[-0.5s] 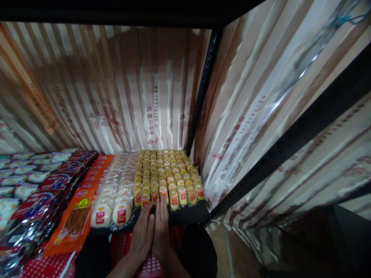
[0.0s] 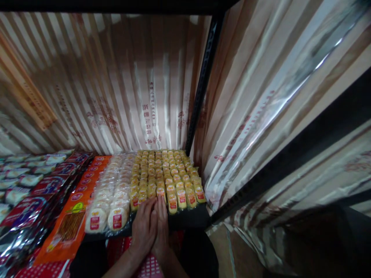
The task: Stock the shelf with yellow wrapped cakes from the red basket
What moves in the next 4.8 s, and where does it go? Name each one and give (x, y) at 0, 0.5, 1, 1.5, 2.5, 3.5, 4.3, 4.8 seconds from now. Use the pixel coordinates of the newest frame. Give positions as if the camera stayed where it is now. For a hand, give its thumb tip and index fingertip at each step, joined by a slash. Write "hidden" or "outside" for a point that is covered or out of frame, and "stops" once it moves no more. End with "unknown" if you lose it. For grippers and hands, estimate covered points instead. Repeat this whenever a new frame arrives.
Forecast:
left hand: (154, 211)/(156, 201) (162, 200)/(165, 194) (163, 205)/(165, 197) (163, 207)/(164, 196) (164, 209)/(164, 195) (171, 177)/(177, 176) (177, 171)/(176, 166) (177, 168)/(176, 161)
right hand: (153, 216)/(155, 201) (153, 217)/(158, 201) (171, 208)/(177, 195) (169, 203)/(175, 190) (168, 191)/(177, 181) stops

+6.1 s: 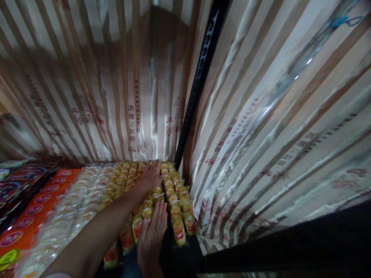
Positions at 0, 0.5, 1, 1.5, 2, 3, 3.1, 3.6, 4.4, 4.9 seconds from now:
rows of yellow wrapped cakes: (148, 202) (148, 201) (147, 201) (146, 202) (147, 200) (143, 204) (141, 206) (140, 207) (144, 202) (144, 203)
left hand: (163, 175)/(161, 162) (160, 175)/(159, 164) (158, 174)/(158, 165) (158, 174)/(157, 165) (160, 175)/(159, 167) outside/(124, 244) outside/(125, 247) outside/(153, 256) (154, 219)/(162, 211) (166, 216)/(163, 213)
right hand: (147, 220)/(159, 205) (146, 218)/(158, 203) (146, 217)/(158, 202) (145, 217)/(157, 202) (144, 218)/(156, 203) (151, 220)/(159, 202) (153, 221)/(160, 203) (156, 241)/(162, 219) (157, 237)/(159, 219) (156, 236)/(163, 217)

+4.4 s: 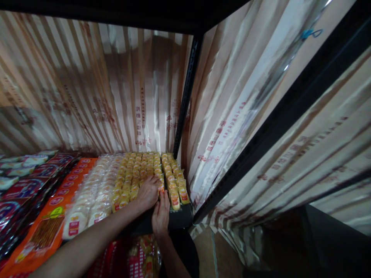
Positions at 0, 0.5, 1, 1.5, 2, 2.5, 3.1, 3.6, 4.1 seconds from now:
left hand: (157, 188)/(162, 185) (165, 188)/(164, 187) (162, 187)/(165, 181) (161, 188)/(165, 183) (165, 196)/(171, 190) (170, 209)/(174, 199) (170, 204)/(172, 198) (167, 201)/(169, 194) (173, 201)/(176, 192)
right hand: (159, 203)/(160, 192) (158, 202)/(163, 191) (156, 198)/(163, 187) (166, 208)/(170, 195) (181, 198)/(189, 188) (181, 193)/(186, 184) (183, 184)/(186, 179) (179, 184)/(182, 179) (184, 182)/(183, 176)

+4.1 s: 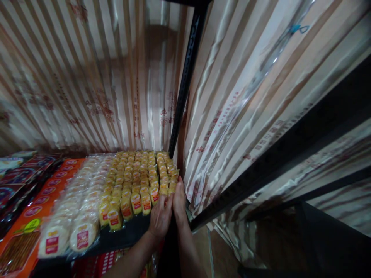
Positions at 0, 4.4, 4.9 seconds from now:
left hand: (169, 204)/(172, 194) (163, 205)/(169, 193) (159, 171)/(159, 159)

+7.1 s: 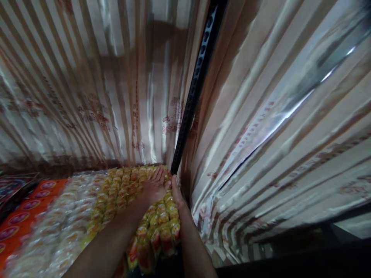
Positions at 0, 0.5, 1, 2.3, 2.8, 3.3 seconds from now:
left hand: (169, 181)/(165, 171) (170, 176)/(167, 168) (171, 177)/(167, 169) (174, 186)/(169, 175) (173, 188)/(168, 177) (171, 188)/(168, 176)

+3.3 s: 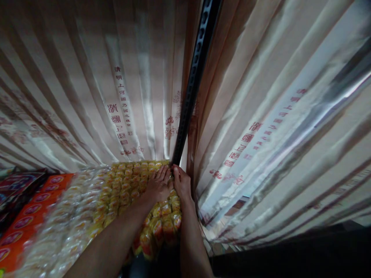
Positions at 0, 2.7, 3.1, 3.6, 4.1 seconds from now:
rows of yellow wrapped cakes: (139, 202) (136, 211) (135, 217) stops
left hand: (173, 182)/(170, 170) (167, 220)/(170, 201) outside/(175, 257) outside/(168, 277) outside/(179, 277)
right hand: (176, 169)/(172, 165) (189, 201)/(179, 190) (181, 231)/(184, 212) (178, 237)/(184, 219) (182, 236)/(181, 218)

